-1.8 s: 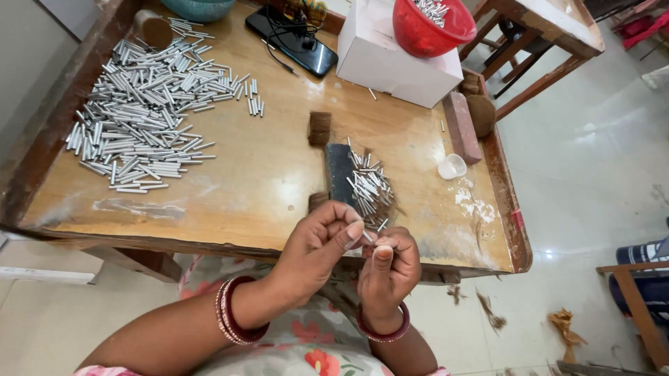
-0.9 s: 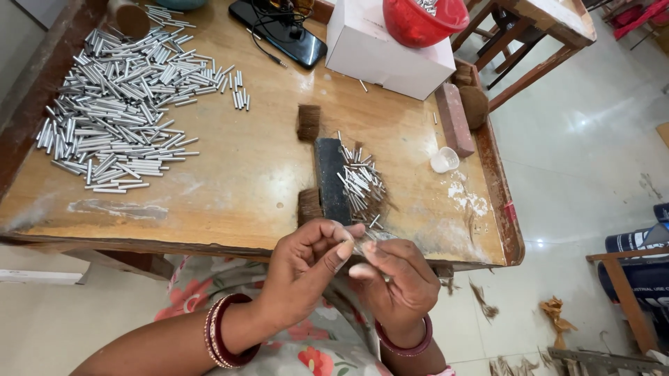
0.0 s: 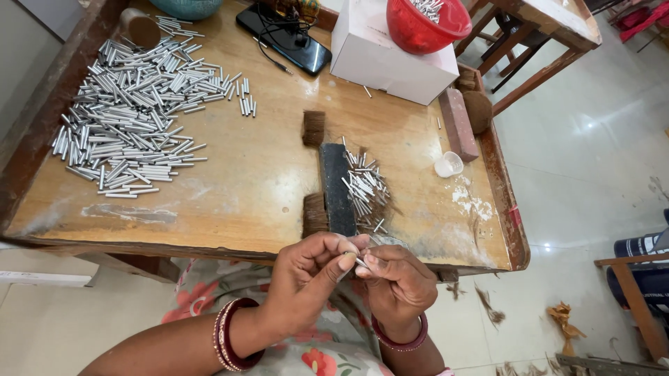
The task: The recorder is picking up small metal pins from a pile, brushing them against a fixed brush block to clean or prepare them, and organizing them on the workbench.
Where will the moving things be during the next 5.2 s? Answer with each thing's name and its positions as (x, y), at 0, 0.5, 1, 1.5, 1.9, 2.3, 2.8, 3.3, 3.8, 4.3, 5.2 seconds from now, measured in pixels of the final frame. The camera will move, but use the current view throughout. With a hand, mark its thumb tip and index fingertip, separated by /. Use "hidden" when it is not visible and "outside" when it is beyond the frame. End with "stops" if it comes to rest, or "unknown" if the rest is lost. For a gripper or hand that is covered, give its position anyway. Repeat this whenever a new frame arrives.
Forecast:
small tuft of brown bristles: hidden hidden hidden hidden hidden hidden (350, 250) (335, 241) (346, 252) (369, 244) (371, 254)
left hand: (347, 257)/(353, 258) (346, 260)/(349, 261) (318, 247)/(320, 189) (271, 219)/(254, 176) (304, 240)/(303, 216) (300, 238)/(300, 229) (344, 249)/(335, 254) (331, 246)/(325, 254) (337, 253)/(329, 255) (190, 106)/(185, 93) (346, 237)/(350, 241)
right hand: (364, 258)/(371, 262) (354, 264)/(368, 266) (346, 239)/(352, 227) (325, 248)/(329, 242) (318, 228)/(319, 222) (338, 227)/(338, 224) (349, 253)/(353, 237) (342, 268)/(350, 237) (350, 252)/(353, 251) (373, 247)/(375, 244) (375, 260)/(379, 254)

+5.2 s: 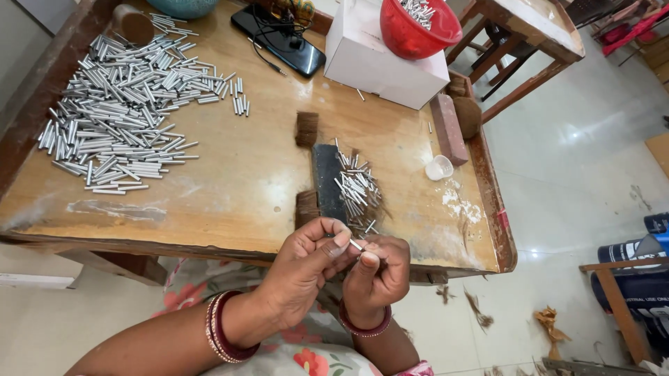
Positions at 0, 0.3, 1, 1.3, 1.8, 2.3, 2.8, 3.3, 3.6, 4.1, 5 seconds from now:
small silver metal tube: (356, 245) (358, 251) (358, 260) (355, 258) (352, 255) (349, 252) hidden hidden hidden hidden hidden
left hand: (341, 233)/(344, 238) (348, 246)/(351, 244) (347, 255)/(347, 256) (342, 256)/(349, 255) (341, 256)/(345, 253) (331, 247)/(329, 240) (308, 248)/(314, 219) (287, 208)/(276, 168) (293, 233)/(289, 201) (303, 244)/(300, 234) (312, 229)/(307, 240)
right hand: (368, 255)/(372, 250) (356, 252)/(368, 250) (363, 256)/(367, 256) (359, 255)/(364, 256) (354, 257)/(364, 255) (348, 280)/(362, 243) (339, 246)/(345, 233) (326, 236)/(333, 230) (313, 233)/(316, 230) (337, 227)/(338, 222) (362, 263)/(363, 254)

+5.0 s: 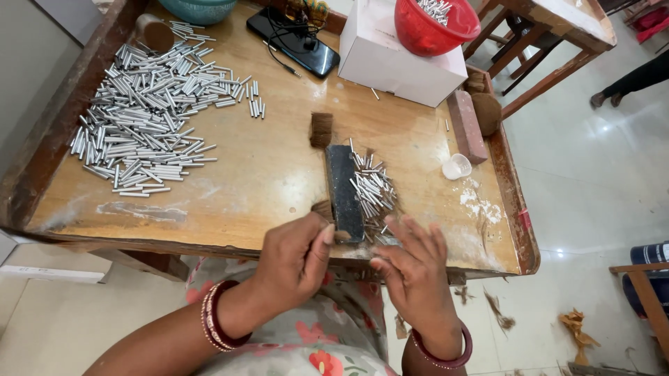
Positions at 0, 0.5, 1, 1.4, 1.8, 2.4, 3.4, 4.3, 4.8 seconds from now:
small silver metal tube: hidden hidden hidden (368, 213) (371, 239) (371, 247) (373, 261) (357, 249) hidden
small tuft of brown bristles: (342, 235) (356, 246) (386, 241) (376, 239) (380, 245) hidden hidden hidden hidden
left hand: (324, 227)/(320, 238) (346, 238)/(340, 249) (225, 99)/(225, 89) (357, 213)/(359, 209) (358, 229)/(361, 232) (358, 242)/(364, 239) (362, 258)/(367, 257) (344, 250)/(348, 235) (305, 198)/(303, 178)
right hand: (375, 260)/(376, 251) (360, 243)/(364, 244) (396, 245)/(399, 240) (383, 245)/(382, 241) (389, 251)/(388, 244) (368, 265)/(395, 247) (368, 260)/(382, 261) (365, 249)/(368, 254) (393, 201)/(382, 184)

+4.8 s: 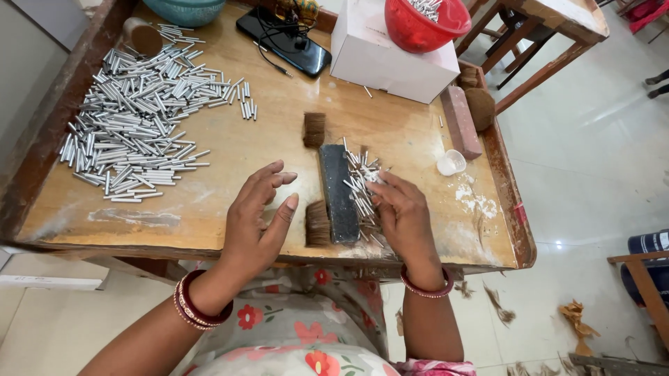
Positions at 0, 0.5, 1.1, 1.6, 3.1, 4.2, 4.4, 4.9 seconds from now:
small silver metal tube: hidden hidden hidden hidden hidden (347, 197) (368, 238) (363, 249)
heap of bristle-filled metal tubes: (365, 185) (378, 187) (370, 188) stops
left hand: (294, 198)/(291, 178) (303, 205)/(302, 183) (313, 225)/(298, 175) (306, 245)/(304, 221) (335, 254)/(328, 260) (334, 200)/(335, 195) (356, 232)/(359, 231) (346, 238)/(351, 238)
right hand: (385, 199)/(372, 182) (381, 215)/(383, 210) (338, 240)/(345, 231) (318, 233)/(322, 232) (336, 265)/(344, 248) (396, 250)/(396, 243) (387, 253)/(383, 247) (373, 256)/(384, 251)

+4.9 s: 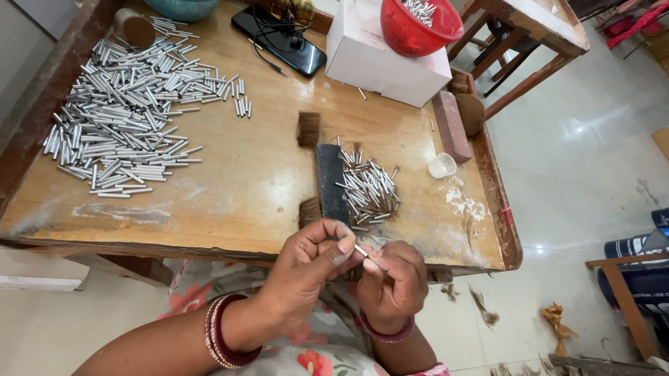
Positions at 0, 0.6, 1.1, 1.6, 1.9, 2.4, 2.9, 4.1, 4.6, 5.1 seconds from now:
small silver metal tube: (362, 251) (360, 251) (362, 258) (362, 265) (356, 262) hidden hidden hidden hidden hidden
left hand: (345, 240)/(349, 240) (346, 248)/(349, 245) (348, 253)/(355, 251) (349, 260)/(351, 261) (343, 258)/(350, 258) (312, 246)/(304, 181) (298, 225)/(281, 172) (341, 250)/(331, 254) (340, 253)/(331, 261) (189, 105)/(188, 95)
right hand: (372, 258)/(383, 253) (364, 261)/(381, 252) (361, 259)/(373, 255) (357, 263)/(369, 264) (356, 264)/(367, 263) (365, 215)/(374, 199) (332, 239)/(340, 232) (351, 253)/(355, 247) (345, 256)/(350, 253) (383, 251)/(385, 244)

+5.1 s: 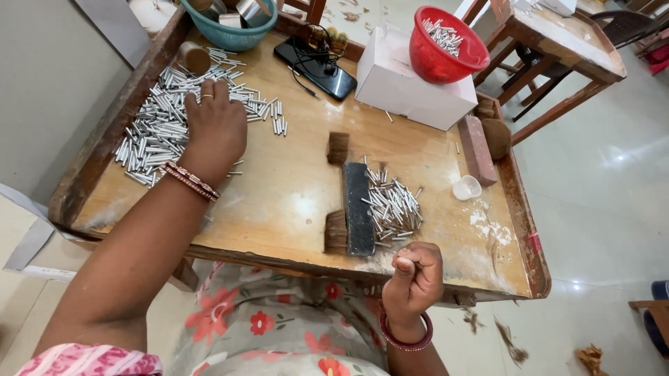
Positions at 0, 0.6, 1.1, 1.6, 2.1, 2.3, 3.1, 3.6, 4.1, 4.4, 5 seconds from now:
small silver metal tube: hidden (385, 252) (383, 263) (385, 266) (382, 270) (379, 268) hidden hidden hidden hidden hidden
small tuft of brown bristles: hidden hidden hidden hidden hidden hidden hidden hidden hidden (367, 249) (351, 241)
left hand: (234, 121)/(233, 112) (371, 243)/(375, 246) (372, 255)/(376, 256) (371, 261)/(376, 256) (369, 265)/(378, 261) (371, 265)/(376, 265) (320, 232)/(315, 187) (325, 248)/(328, 225) (327, 248)/(328, 240) (362, 249)/(349, 255) (339, 236)/(335, 242)
right hand: (404, 260)/(406, 254) (400, 263)/(399, 260) (387, 267)/(401, 264) (387, 273)/(402, 268) (381, 271)/(392, 269) (382, 265)/(388, 264) (358, 252)/(367, 247) (338, 240)/(341, 239) (363, 239)/(365, 236) (370, 258)/(377, 253) (390, 261)/(395, 250)

